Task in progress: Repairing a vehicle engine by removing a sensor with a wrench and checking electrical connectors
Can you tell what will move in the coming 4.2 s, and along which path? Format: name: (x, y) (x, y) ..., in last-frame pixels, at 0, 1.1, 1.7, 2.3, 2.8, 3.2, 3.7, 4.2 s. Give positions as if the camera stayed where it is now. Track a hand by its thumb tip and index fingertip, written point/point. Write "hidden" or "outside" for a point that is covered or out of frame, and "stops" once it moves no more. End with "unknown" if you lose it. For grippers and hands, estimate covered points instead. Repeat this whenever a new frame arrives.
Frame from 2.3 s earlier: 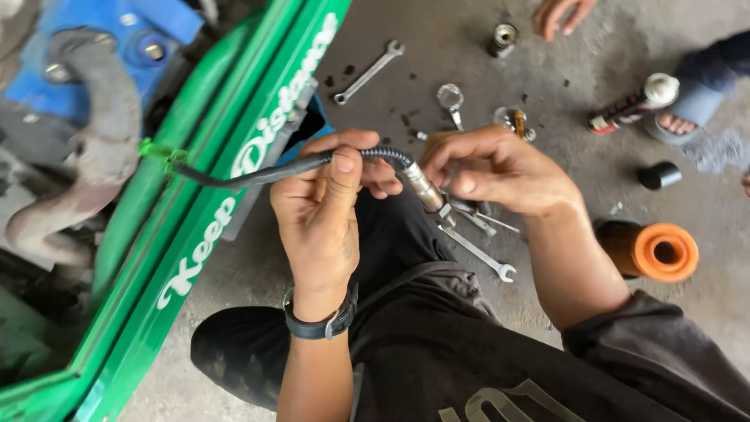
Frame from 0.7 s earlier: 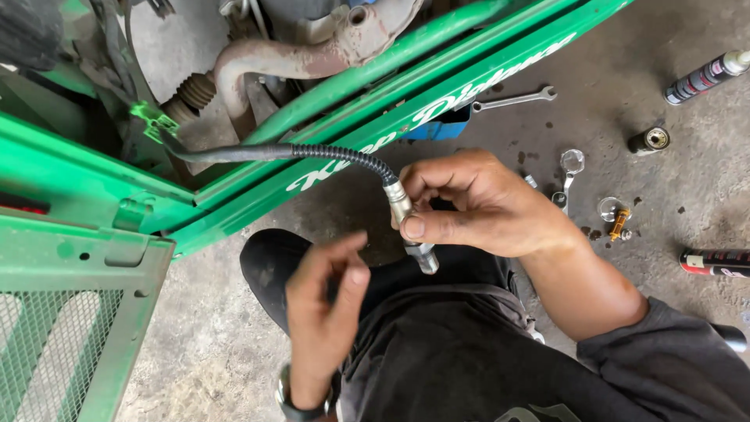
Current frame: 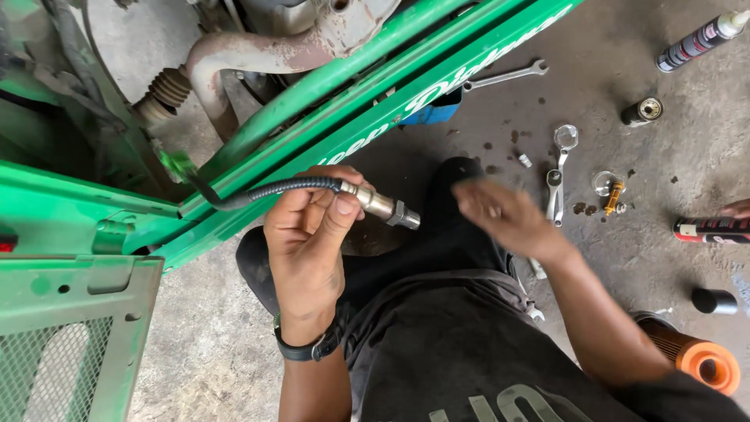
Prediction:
oxygen sensor with black cable and green plug: (281, 186) outside outside outside outside outside outside outside
left hand: (349, 199)/(348, 193) outside outside outside outside outside outside outside
right hand: (464, 208)/(455, 196) (453, 260)/(471, 220) (453, 130)/(446, 112) (340, 18)/outside (326, 29)/outside (332, 22)/outside (321, 18)/outside outside

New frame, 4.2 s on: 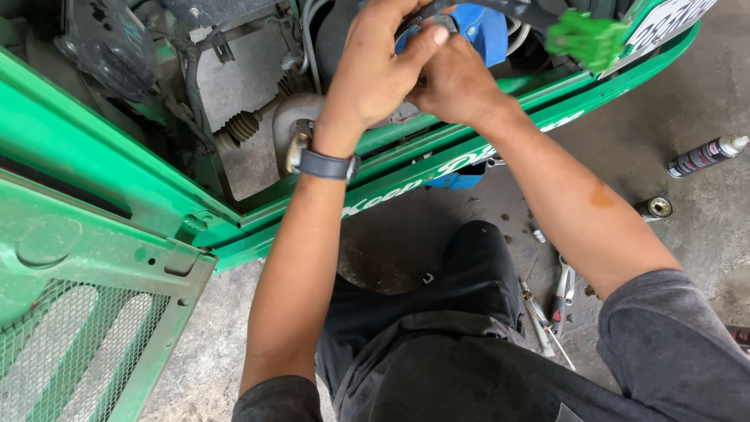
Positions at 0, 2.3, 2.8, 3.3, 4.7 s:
oxygen sensor with black cable and green plug: (451, 5) (397, 54) (401, 57) (401, 52) (447, 47)
right hand: (411, 86)/(414, 71) (402, 97)/(413, 73) (394, 92)/(427, 82) (404, 76)/(407, 57) (420, 71)/(420, 59)

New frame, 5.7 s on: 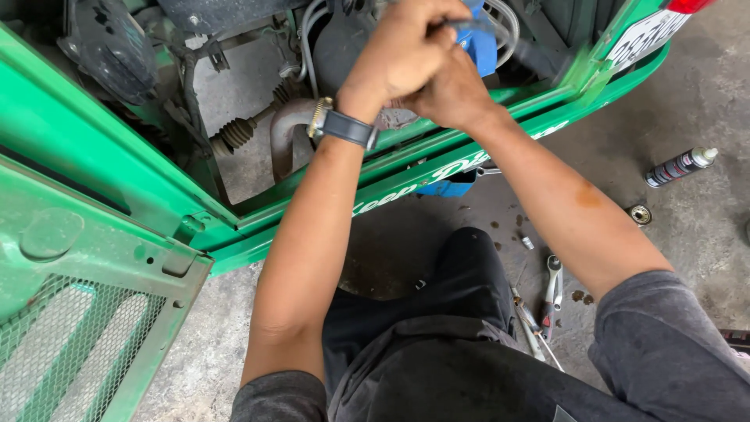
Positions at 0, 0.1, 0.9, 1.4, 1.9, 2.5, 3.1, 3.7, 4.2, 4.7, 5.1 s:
oxygen sensor with black cable and green plug: (475, 26) (477, 37) (388, 14) (478, 35) (321, 47) (365, 22) hidden hidden (405, 51) (372, 42) (348, 34)
large silver combination wrench: hidden hidden hidden hidden hidden hidden (585, 326) (528, 347) (530, 345) (646, 217) (568, 116)
left hand: (449, 31)/(472, 19) (461, 52)/(474, 40) outside (457, 44)/(472, 25) (318, 46)/(328, 16) outside (466, 114)/(472, 120) unknown
right hand: (389, 98)/(405, 60) (390, 97)/(403, 64) (382, 105)/(412, 80) (394, 105)/(407, 90) (384, 101)/(411, 76) (403, 103)/(402, 75) (434, 200)/(453, 179) (518, 379)/(531, 379) (522, 380)/(529, 385) (701, 192)/(639, 223) (603, 110)/(548, 131)

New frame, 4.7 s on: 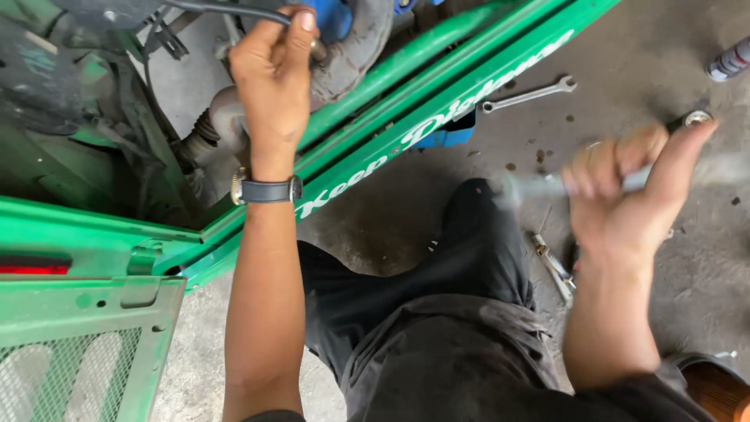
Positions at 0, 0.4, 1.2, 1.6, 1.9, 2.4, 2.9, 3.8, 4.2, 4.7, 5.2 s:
oxygen sensor with black cable and green plug: (240, 11) (208, 8) (205, 7) (199, 5) (209, 0) outside outside outside outside (210, 6) (240, 58)
large silver combination wrench: (627, 181) (469, 75) (339, 152) (342, 156) (331, 160) (335, 148) (339, 151) (322, 159) (301, 165) (548, 270) hidden
left hand: (305, 17)/(314, 18) (299, 20)/(310, 23) (302, 20)/(314, 23) (306, 20)/(318, 22) (310, 18)/(319, 32) (312, 19)/(314, 23) (317, 20)/(317, 21) (318, 26)/(319, 28) (313, 20)/(323, 22) outside (175, 42)/(169, 13)
right hand: (709, 135)/(630, 181) (547, 39)/(484, 81) (389, 174)/(377, 110) (399, 170)/(373, 173) (392, 174)/(372, 186) (374, 181)/(407, 212) (371, 187)/(403, 217) (356, 195)/(381, 229) (347, 190)/(374, 224) (546, 286)/(552, 303) unknown

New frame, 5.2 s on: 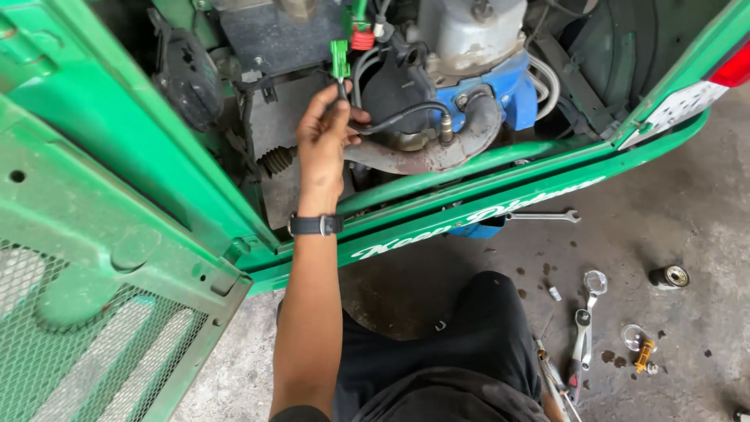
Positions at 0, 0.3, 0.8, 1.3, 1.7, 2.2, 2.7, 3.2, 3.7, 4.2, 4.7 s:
oxygen sensor with black cable and green plug: (381, 125) (370, 113) (346, 107) (337, 124) (344, 130) (334, 130) (335, 124) (345, 114) (349, 116) (325, 125) (355, 112)
green harness connector with red locking tab: (360, 28) (360, 28) (360, 28) (331, 34) (345, 36) (360, 40) (363, 41) (385, 36) stops
left hand: (346, 102)/(345, 83) (325, 101)/(321, 85) (312, 87)/(285, 48) (307, 96)/(313, 73) (327, 108)/(321, 81) (300, 109)/(333, 92) (299, 106)/(338, 99) (332, 105)/(334, 93) (334, 102)/(342, 97) (349, 105)/(344, 102) (334, 115)/(341, 92)

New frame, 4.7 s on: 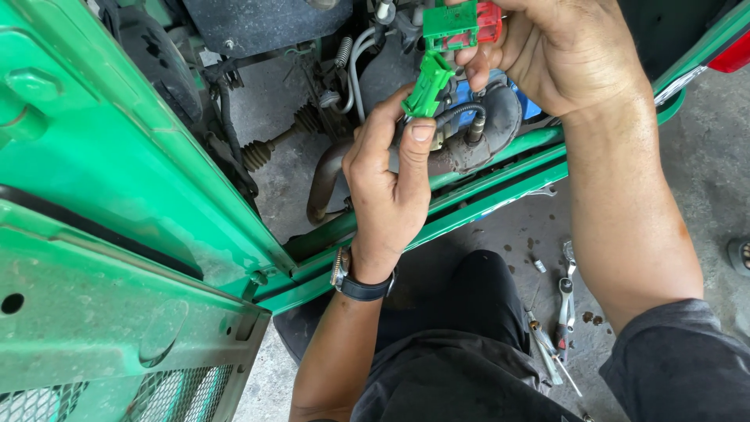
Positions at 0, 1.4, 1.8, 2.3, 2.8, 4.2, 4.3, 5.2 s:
oxygen sensor with black cable and green plug: (443, 118) (440, 146) (512, 148) (503, 142) (505, 115) (542, 100) (540, 104) (534, 104)
green harness connector with red locking tab: (459, 26) (424, 30) (439, 35) (480, 10) (504, 23) (519, 19) (513, 16) (484, 6)
left hand: (422, 125)/(418, 93) (420, 38)/(430, 16) outside (481, 24)/(483, 11) outside/(483, 39) outside/(476, 43) outside/(478, 40) outside/(471, 7)
right hand: outside/(473, 14) (392, 171)/(396, 165) (534, 170)/(475, 132) (512, 152)/(492, 135) (512, 120)/(493, 117) (552, 60)/(540, 117) (559, 58)/(532, 120) (566, 101)/(496, 125)

